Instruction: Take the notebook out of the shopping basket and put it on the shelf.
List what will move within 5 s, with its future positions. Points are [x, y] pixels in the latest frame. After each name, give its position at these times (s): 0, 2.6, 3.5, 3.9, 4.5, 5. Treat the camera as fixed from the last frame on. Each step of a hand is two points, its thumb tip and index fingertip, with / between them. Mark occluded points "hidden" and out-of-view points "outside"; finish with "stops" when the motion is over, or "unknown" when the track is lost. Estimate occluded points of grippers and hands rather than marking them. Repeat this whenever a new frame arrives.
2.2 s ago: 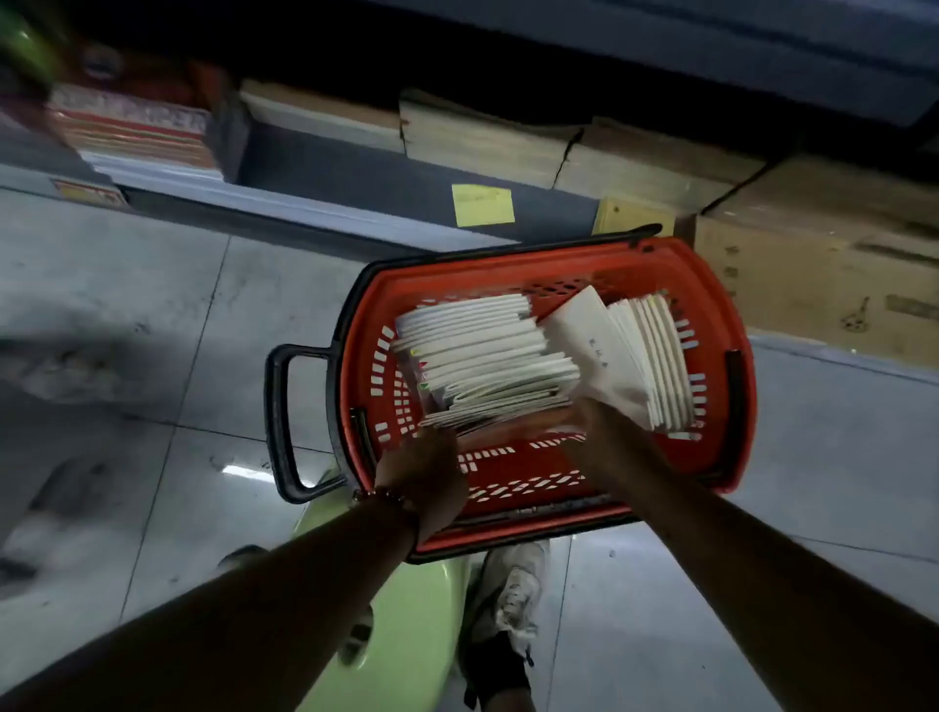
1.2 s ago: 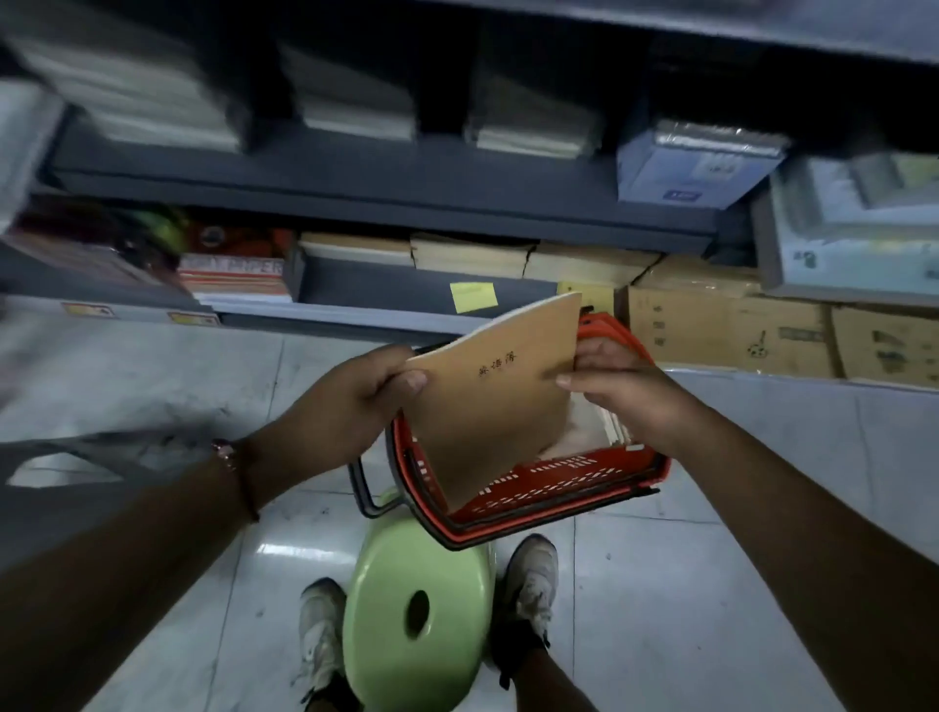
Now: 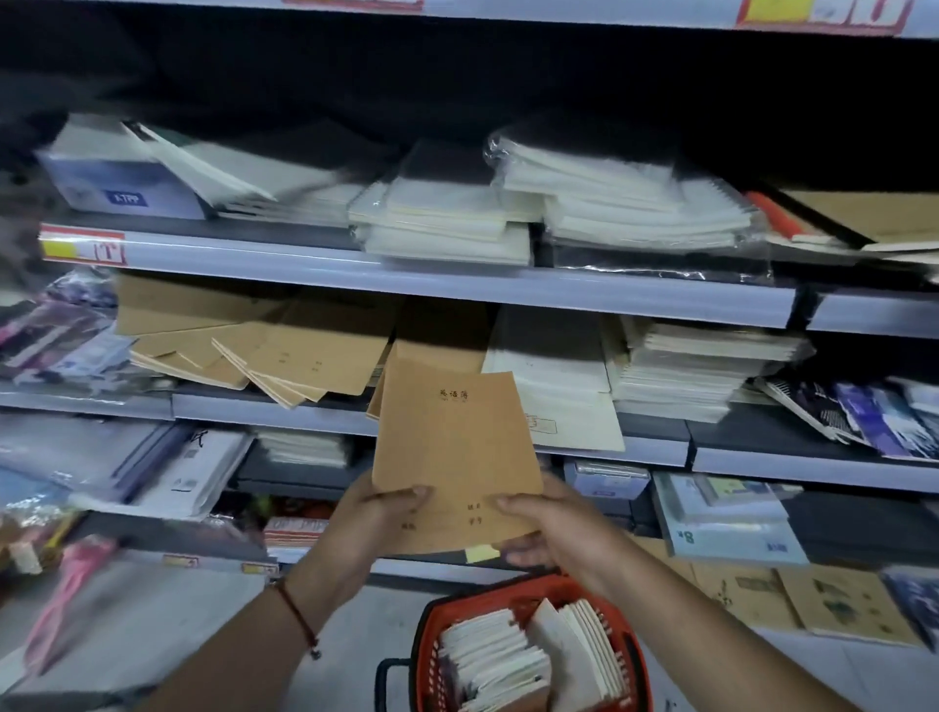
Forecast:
brown English exercise notebook: [455, 455] hidden hidden hidden [449, 351] [449, 351]
tan kraft notebook: hidden [511, 694] [515, 710] [513, 675] [474, 570] [423, 530]
left hand: [435, 495]/[429, 472] [475, 704]/[476, 698] outside [483, 641]/[487, 644] [451, 529]/[458, 521] [391, 530]/[400, 510]
right hand: [492, 500]/[495, 481] outside/[515, 707] [545, 707]/outside [555, 667]/[561, 667] [502, 578]/[500, 567] [459, 516]/[459, 511]

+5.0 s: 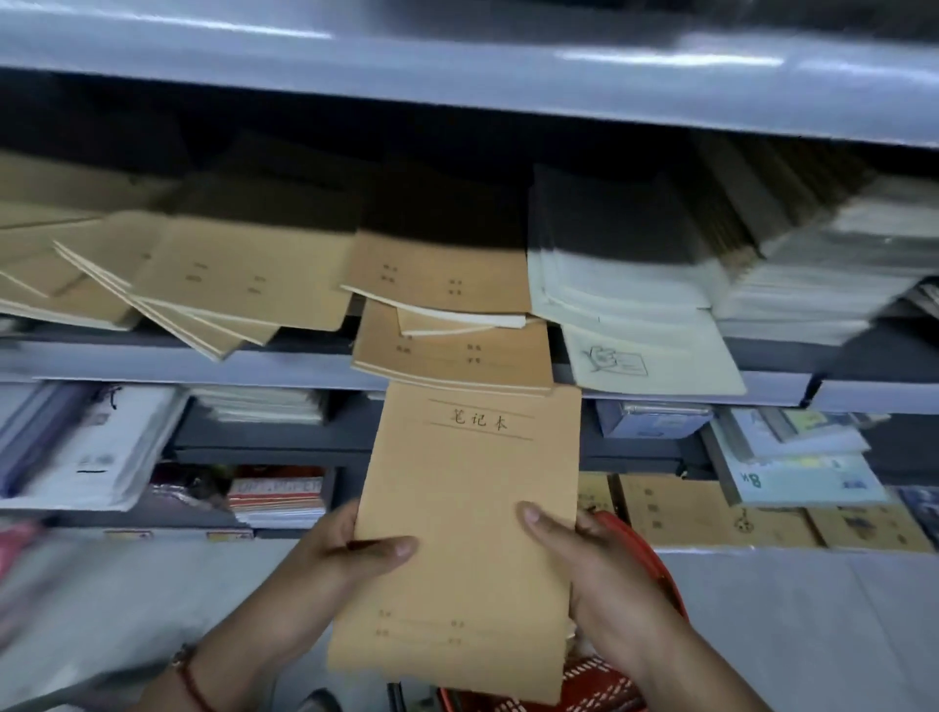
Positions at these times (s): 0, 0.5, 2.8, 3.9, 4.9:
tan kraft notebook: [462, 536] [449, 502] hidden hidden hidden
tan kraft notebook: hidden hidden hidden [548, 677] [556, 598]
left hand: [418, 554]/[419, 504] [378, 530]/[387, 477] [475, 689]/[476, 669] [518, 696]/[521, 688] [531, 622]/[536, 599]
right hand: [522, 516]/[514, 500] [518, 566]/[514, 516] [587, 678]/[590, 654] [578, 676]/[575, 668] [606, 588]/[592, 569]

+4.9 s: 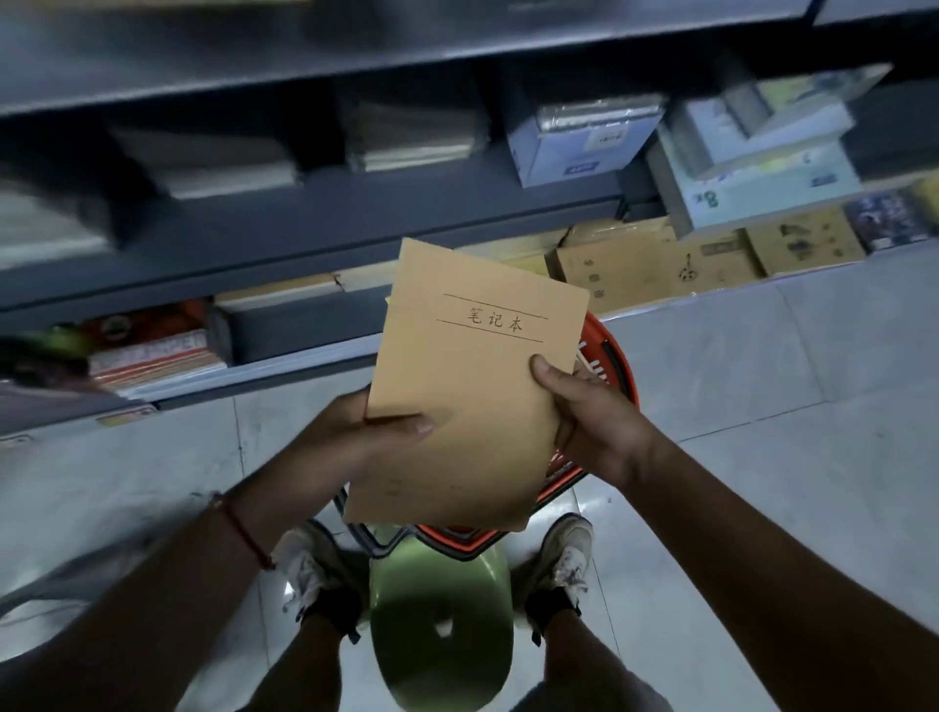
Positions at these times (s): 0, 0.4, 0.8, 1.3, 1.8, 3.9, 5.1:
tan kraft notebook: [467, 389] [403, 326] hidden hidden outside hidden hidden
plain brown notebook: hidden hidden [485, 451] [485, 451] [485, 451] [485, 451] [502, 430]
left hand: [429, 424]/[441, 396] [286, 449]/[312, 391] unknown
right hand: [530, 363]/[514, 347] [543, 298]/[504, 258] [221, 100]/outside outside outside [518, 451]/[514, 432] [522, 416]/[523, 401]

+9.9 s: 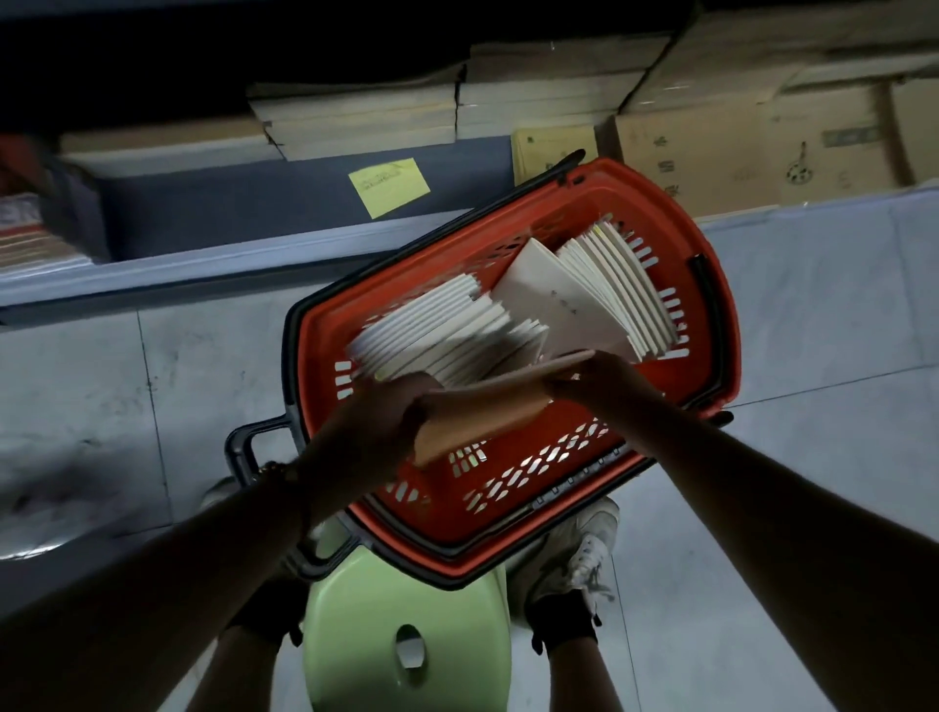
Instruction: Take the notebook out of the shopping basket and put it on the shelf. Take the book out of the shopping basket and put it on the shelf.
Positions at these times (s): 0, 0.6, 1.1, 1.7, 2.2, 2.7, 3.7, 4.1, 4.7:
brown English exercise notebook: [496, 407] [484, 377] hidden hidden hidden hidden hidden hidden hidden
blue and white book: hidden hidden hidden hidden [496, 406] [496, 406] [496, 406] [491, 401] [520, 396]
left hand: [445, 385]/[449, 409] [244, 103]/[381, 191] unknown
right hand: [541, 386]/[544, 374] [639, 311]/[602, 270] unknown

